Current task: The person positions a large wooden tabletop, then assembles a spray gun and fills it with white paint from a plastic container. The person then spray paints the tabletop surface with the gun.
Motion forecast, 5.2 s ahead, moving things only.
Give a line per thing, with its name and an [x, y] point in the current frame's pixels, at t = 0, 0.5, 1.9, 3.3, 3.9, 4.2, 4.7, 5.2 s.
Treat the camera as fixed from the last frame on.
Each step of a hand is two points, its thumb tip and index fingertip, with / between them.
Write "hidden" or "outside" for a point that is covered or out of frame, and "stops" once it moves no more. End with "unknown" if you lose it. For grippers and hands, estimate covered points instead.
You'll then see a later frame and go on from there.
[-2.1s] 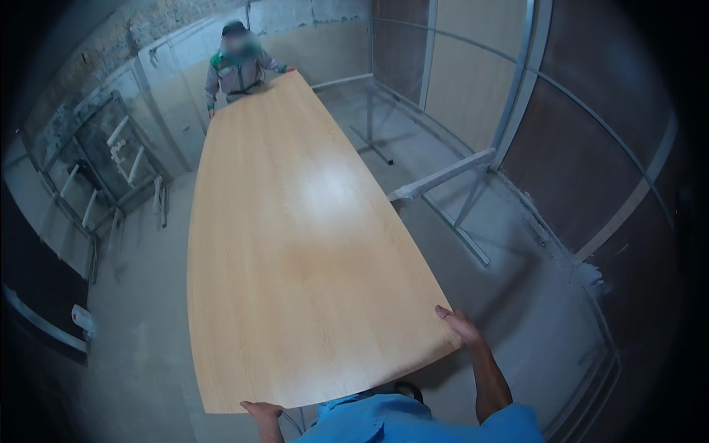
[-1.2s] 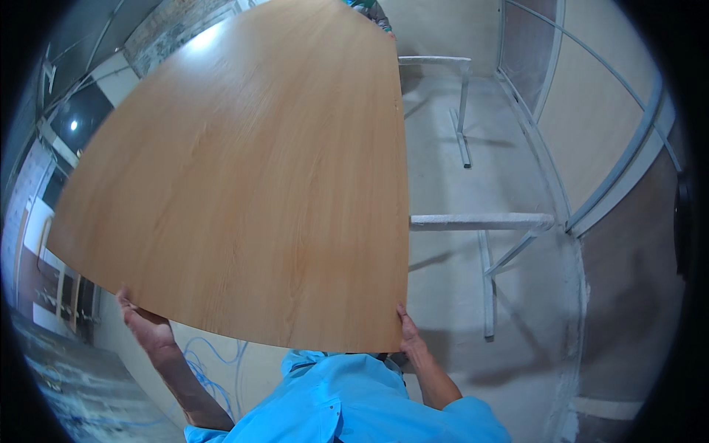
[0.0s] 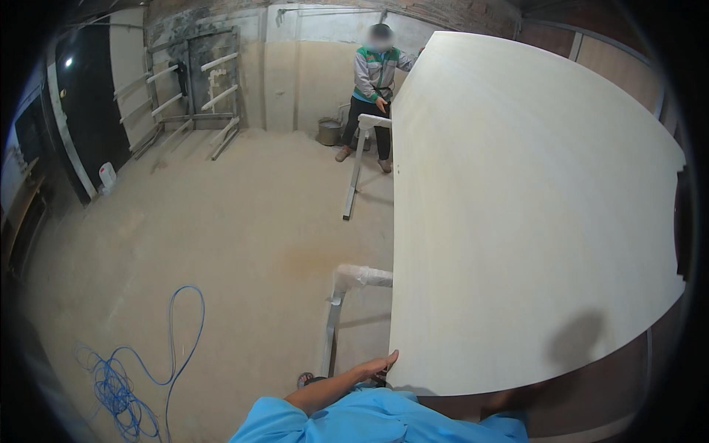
large wooden tabletop panel: [515, 194] [496, 223] [456, 217] [378, 205] stops
left hand: [400, 352]/[393, 362] [382, 358]/[382, 371] [305, 363]/[304, 373] [246, 434]/[253, 436] outside outside unknown
right hand: [500, 356]/[504, 354] [527, 362]/[521, 366] [446, 372]/[437, 377] [348, 356]/[348, 364] [246, 351]/[253, 358] [184, 351]/[193, 355] [167, 416]/[175, 409] [140, 434]/[148, 430]

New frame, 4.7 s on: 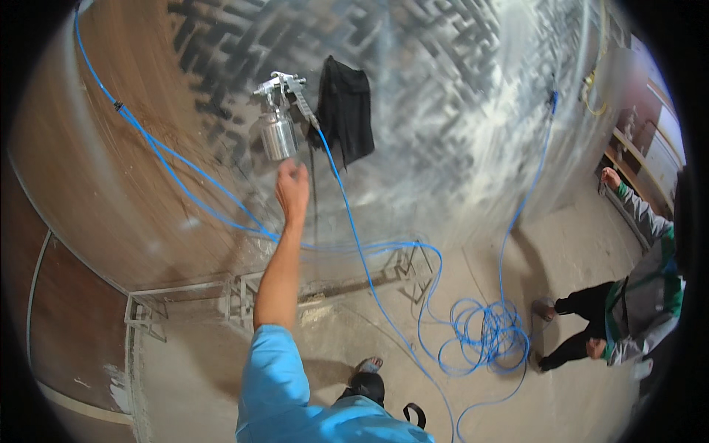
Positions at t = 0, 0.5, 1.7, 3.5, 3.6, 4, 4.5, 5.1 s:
left hand: [304, 167]/[290, 163] [282, 121]/[258, 116] unknown
right hand: [444, 441]/[441, 442] [460, 399]/[455, 402] unknown

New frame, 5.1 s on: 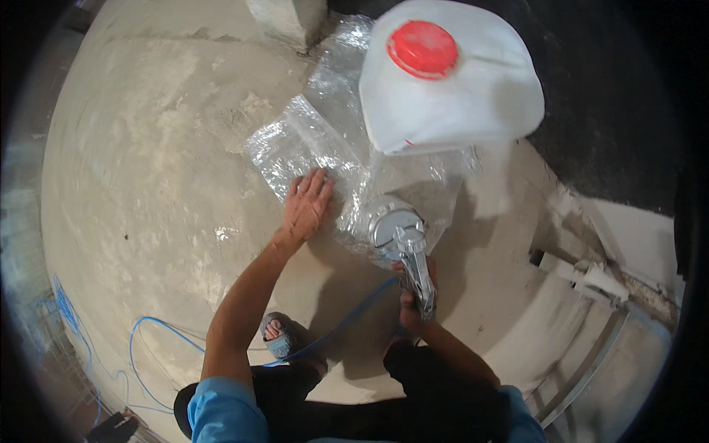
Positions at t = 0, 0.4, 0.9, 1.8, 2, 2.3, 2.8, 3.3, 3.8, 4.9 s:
silver spray gun with metal cup and blue hose: [403, 244] [411, 240] [393, 234] [397, 248] [400, 246] [388, 236] [387, 235] [380, 242] [376, 243] [426, 252]
left hand: [327, 201]/[331, 180] [374, 233]/[378, 220] [368, 236]/[359, 227] [366, 259]/[364, 241] [367, 261]/[364, 240] [363, 257]/[352, 231] [362, 249]/[351, 234] [359, 242]/[347, 239] [358, 243]/[346, 242] [387, 264]/[402, 224]
right hand: [401, 292]/[411, 258] [413, 303]/[424, 265] [380, 292]/[393, 259] [405, 291]/[410, 265] [421, 242]/[421, 217] [404, 230]/[403, 210] [400, 230]/[401, 216] [398, 234]/[397, 217] [402, 240]/[398, 215] [458, 278]/[442, 262]

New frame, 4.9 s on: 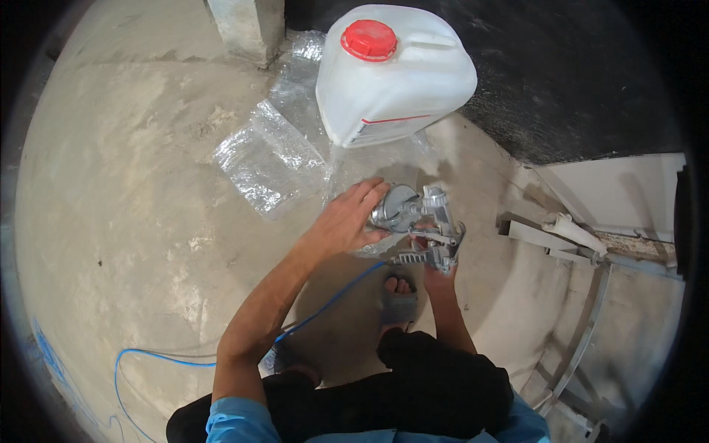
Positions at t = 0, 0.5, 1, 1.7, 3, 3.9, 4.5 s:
silver spray gun with metal cup and blue hose: [415, 217] [409, 201] [416, 183] [419, 180] [421, 182] [410, 190] [398, 190]
left hand: [381, 234]/[390, 189] [397, 231]/[380, 186] [401, 216]/[380, 176] [406, 208]/[384, 174] [407, 214]/[385, 181] [395, 220]/[370, 184] [366, 218]/[371, 181]
right hand: [450, 239]/[430, 229] [398, 253]/[403, 241] [398, 212]/[419, 196] [410, 197]/[413, 182] [413, 203]/[416, 181] [399, 210]/[407, 190] [458, 210]/[454, 186]

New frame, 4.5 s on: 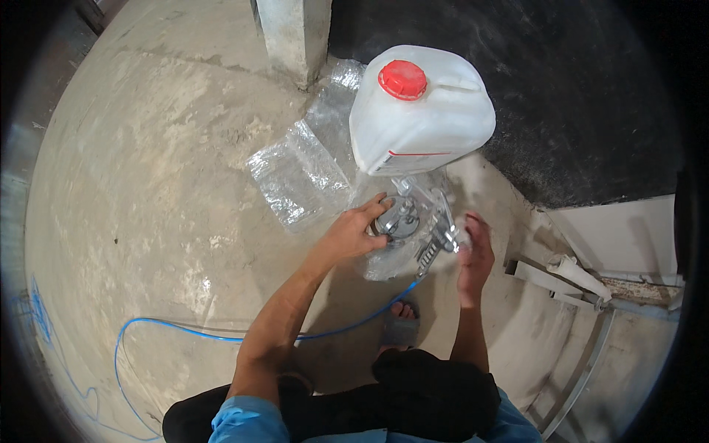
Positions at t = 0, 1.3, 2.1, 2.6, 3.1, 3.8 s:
silver spray gun with metal cup and blue hose: [413, 217] [399, 249] [395, 245] [398, 247] stops
left hand: [381, 240]/[389, 206] [405, 270]/[371, 237] [391, 249]/[369, 226] [386, 245]/[371, 228] [386, 245]/[373, 226] [390, 239]/[378, 213]
right hand: [465, 240]/[464, 218] [406, 235]/[388, 227] [398, 224]/[382, 216] [396, 223]/[386, 216] [396, 225]/[387, 226] [391, 239]/[380, 232]

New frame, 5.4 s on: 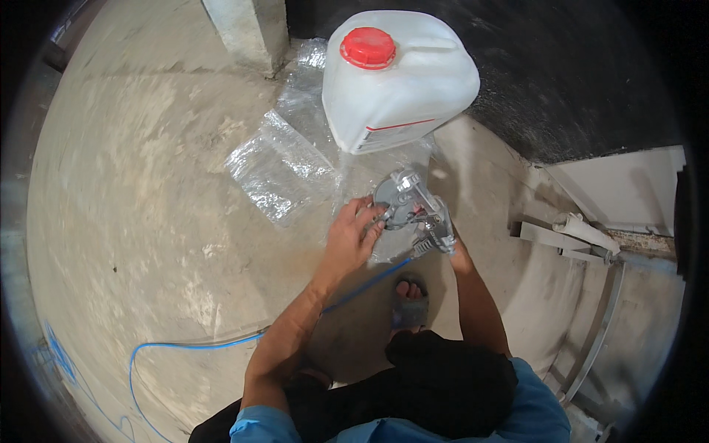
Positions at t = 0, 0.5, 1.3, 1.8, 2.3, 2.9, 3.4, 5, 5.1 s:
silver spray gun with metal cup and blue hose: [410, 206] [420, 206] [411, 173] [423, 176] [421, 176] [424, 175] [417, 179] [395, 202] [390, 192]
left hand: [381, 226]/[381, 213] [377, 238]/[404, 184] [400, 212]/[390, 161] [411, 212]/[388, 165] [413, 211]/[384, 168] [413, 210]/[383, 167] [410, 213]/[381, 168] [387, 232]/[370, 189] [388, 230]/[360, 181]
right hand: [412, 212]/[406, 199] [434, 209]/[427, 196] [399, 205]/[421, 186] [411, 198]/[419, 181] [418, 203]/[422, 184] [420, 196]/[418, 183] [414, 199]/[416, 189] [412, 215]/[414, 204] [411, 208]/[411, 201]

